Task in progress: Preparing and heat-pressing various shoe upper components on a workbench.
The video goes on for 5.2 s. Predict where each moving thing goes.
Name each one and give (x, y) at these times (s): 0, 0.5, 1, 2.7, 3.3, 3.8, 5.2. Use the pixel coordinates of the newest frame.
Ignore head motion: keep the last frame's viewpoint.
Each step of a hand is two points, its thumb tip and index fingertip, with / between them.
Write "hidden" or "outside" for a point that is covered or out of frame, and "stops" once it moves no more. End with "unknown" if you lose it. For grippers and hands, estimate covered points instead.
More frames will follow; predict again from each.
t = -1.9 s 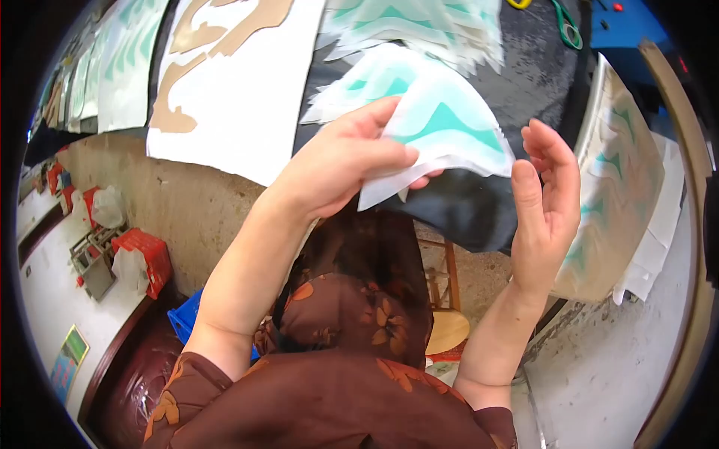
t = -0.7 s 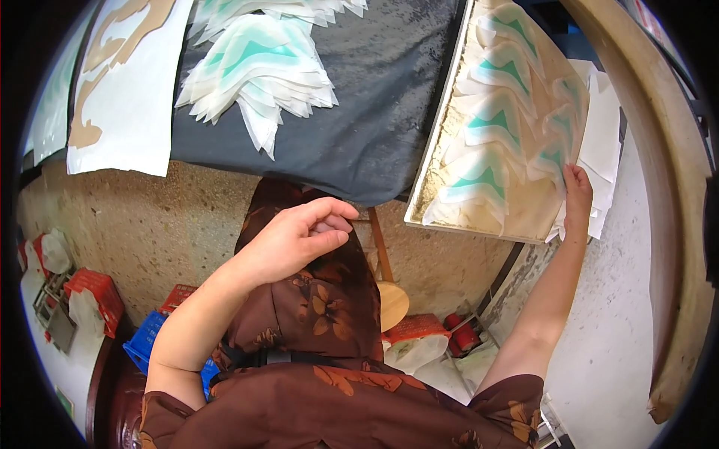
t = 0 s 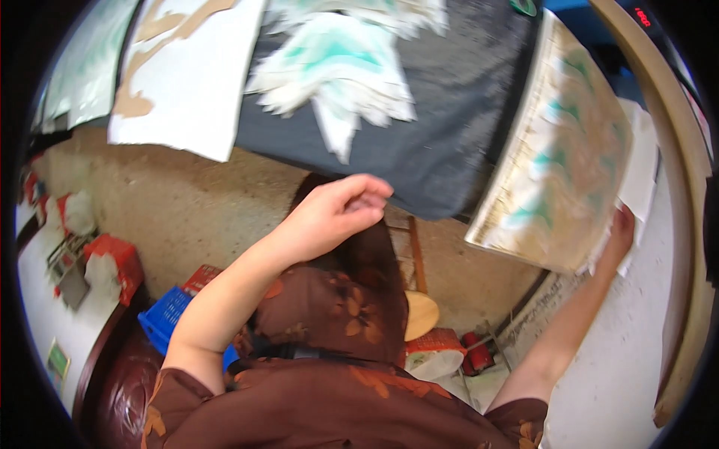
white and green chevron fabric piece: (335, 57) (340, 62) (340, 61) (569, 211) (565, 216) (578, 228) (578, 228)
left hand: (373, 211)/(381, 192) (282, 95)/(283, 89) (303, 96)/(304, 86) (401, 248)/(403, 231) (402, 245)/(403, 227) (393, 224)/(395, 207) (386, 119)/(393, 98)
right hand: (615, 208)/(617, 204) (349, 107)/(349, 91) (324, 102)/(334, 84) (586, 233)/(588, 227) (576, 234)/(586, 230) (572, 249)/(584, 240) (587, 249)/(590, 243)

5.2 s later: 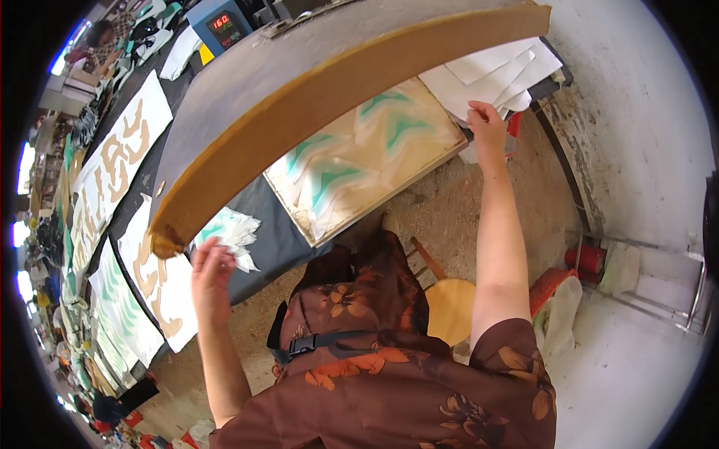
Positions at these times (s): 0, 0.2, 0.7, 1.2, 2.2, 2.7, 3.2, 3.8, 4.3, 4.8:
translucent printed cover sheet: (481, 64) (478, 70) (416, 10) (612, 76) (500, 320) (380, 370) (374, 299) (396, 226) (353, 145) (329, 133)
left hand: (216, 252)/(217, 240) (144, 265)/(134, 243) (224, 291)/(217, 282) (439, 229)/(461, 186) (354, 338)/(336, 263) (310, 341)/(308, 326) (283, 318)/(279, 312) (337, 304)/(328, 282) (298, 196)/(296, 184) (264, 161)/(265, 160)
right hand: (470, 112)/(469, 104) (476, 91)/(477, 85) (441, 50)/(440, 41) (650, 156)/(648, 147) (618, 239)/(621, 230) (500, 347)/(493, 315) (523, 241)/(524, 233) (551, 146)/(549, 139) (492, 24)/(493, 24) outside

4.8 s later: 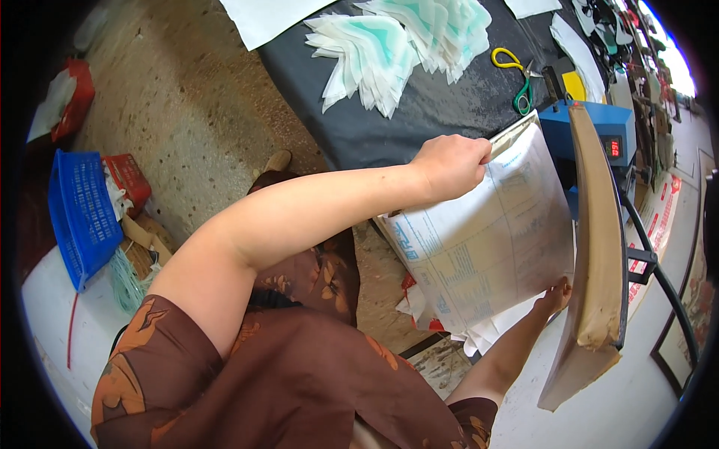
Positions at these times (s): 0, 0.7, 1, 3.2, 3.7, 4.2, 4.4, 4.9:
translucent printed cover sheet: (489, 233) (477, 219) (477, 225) (477, 225) hidden hidden hidden hidden
heat press lid with lever handle: (595, 247) (595, 247) (595, 247) hidden (536, 265) (504, 225) (499, 226) (487, 217)
left hand: (483, 169)/(479, 165) (476, 154)/(474, 146) (454, 151)/(447, 142) (404, 207)/(407, 189) (447, 401)/(480, 373) (438, 373)/(463, 344) (438, 369)/(460, 341) (278, 173)/(289, 163)
right hand: (565, 276)/(564, 279) (559, 258)/(559, 257) (554, 283)/(557, 283) unknown

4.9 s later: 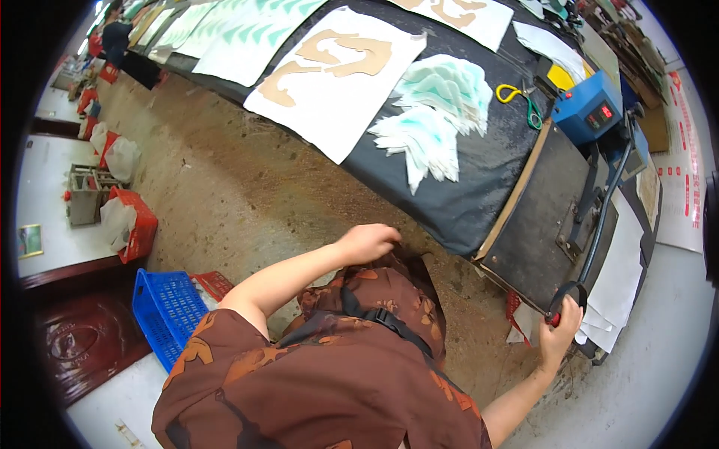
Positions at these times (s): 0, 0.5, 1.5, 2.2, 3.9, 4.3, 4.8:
heat press lid with lever handle: (547, 219) (566, 197) stops
tan curved shoe upper piece: (279, 79) (279, 79) (279, 79) (275, 94) (336, 46) (327, 36) (333, 27)
tan curved shoe upper piece: (317, 45) (317, 45) (317, 45) (317, 45) (343, 42) (334, 32) (337, 24)
left hand: (390, 248)/(395, 239) (302, 244)/(302, 241) (262, 109)/(256, 111) (257, 104)/(262, 107) (289, 77)/(283, 69) (289, 68)/(292, 65) (290, 68)/(295, 64)
right hand: (550, 318)/(564, 296) (580, 318)/(587, 308) (313, 103)/(309, 99) (266, 89)/(261, 87) (304, 57)/(301, 57) (303, 55)/(297, 53) (302, 44)/(300, 42)

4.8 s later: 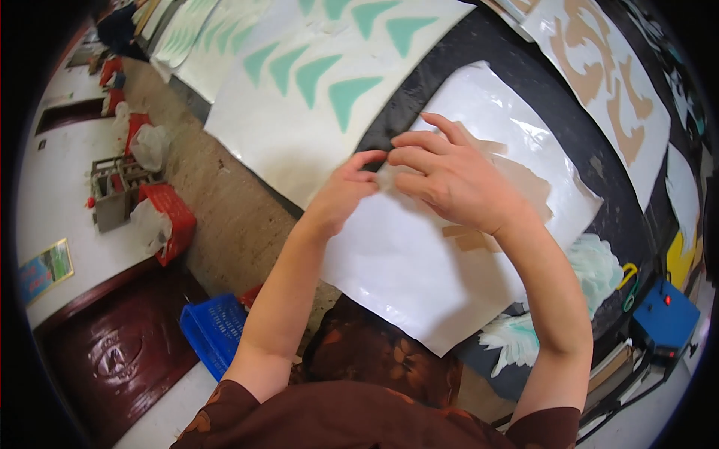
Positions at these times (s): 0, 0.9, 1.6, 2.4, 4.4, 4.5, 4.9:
tan curved shoe upper piece: (481, 152) (507, 199) (516, 195) (517, 200) hidden hidden hidden
tan curved shoe upper piece: (492, 155) (514, 206) (521, 201) (520, 207) hidden hidden hidden
glossy white backing sheet: (601, 84) (601, 84) (601, 84) (610, 77) (592, 109) (592, 110) (583, 119)
tan curved shoe upper piece: (625, 135) (625, 135) (625, 135) (625, 135) (576, 137) (577, 137) (636, 139)
left hand: (380, 187)/(383, 157) (371, 178)/(378, 157) (496, 238)/(512, 218) (480, 250)/(494, 245) (573, 153)/(576, 141) (573, 157)/(576, 142) (561, 177)/(558, 154)
right hand: (415, 183)/(413, 183) (536, 209)/(544, 196) (533, 206)/(543, 189) (607, 133)/(608, 128) (581, 187)/(593, 168) (582, 185)/(594, 167) (659, 162)/(654, 156)

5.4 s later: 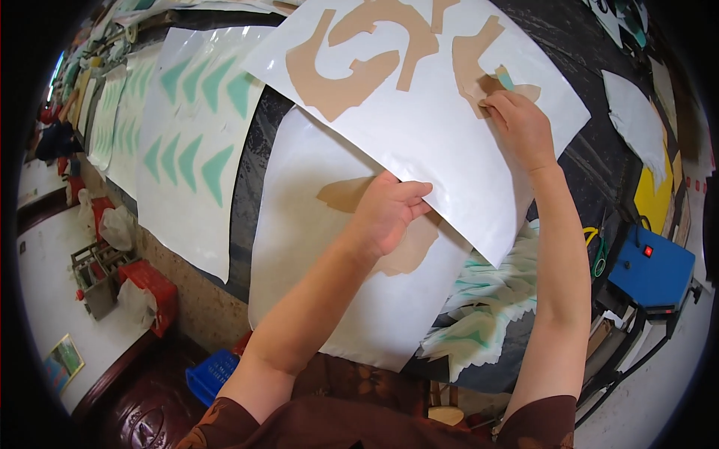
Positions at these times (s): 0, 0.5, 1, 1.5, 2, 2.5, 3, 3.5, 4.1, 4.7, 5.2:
glossy white backing sheet: (427, 112) (426, 112) (424, 110) (419, 109) (449, 112) (437, 111) (437, 111) (437, 111) (437, 111) (423, 94) (412, 91)
tan curved shoe upper piece: (489, 88) (480, 91) (481, 92) (477, 88) (586, 62) (555, 273) (373, 311) (371, 285) (383, 217) (392, 215) (392, 215)
tan curved shoe upper piece: (470, 70) (470, 70) (471, 86) (467, 82) (580, 61) (533, 298) (359, 325) (364, 298) (375, 224) (396, 219) (396, 219)
tan curved shoe upper piece: (326, 92) (326, 92) (326, 92) (326, 92) (326, 92) (326, 92) (326, 92) (326, 92) (326, 92) (326, 83) (375, 36)
left hand: (427, 182)/(428, 163) (428, 180)/(431, 163) (437, 181)/(433, 162) (427, 181)/(426, 168) (423, 188)/(422, 175) (387, 286)/(385, 217) (343, 332)/(367, 298) (289, 250)/(323, 255) (311, 156)/(322, 146) (345, 134)/(346, 111) (344, 140)/(346, 132)
right hand: (494, 108)/(492, 103) (484, 124)/(483, 118) (477, 126)/(477, 122) (477, 112)/(483, 112) (625, 74)/(614, 70) (614, 305)/(619, 264) (411, 305)/(414, 300) (374, 264)/(373, 262) (400, 231)/(404, 215) (351, 119)/(347, 109) (410, 36)/(403, 38)

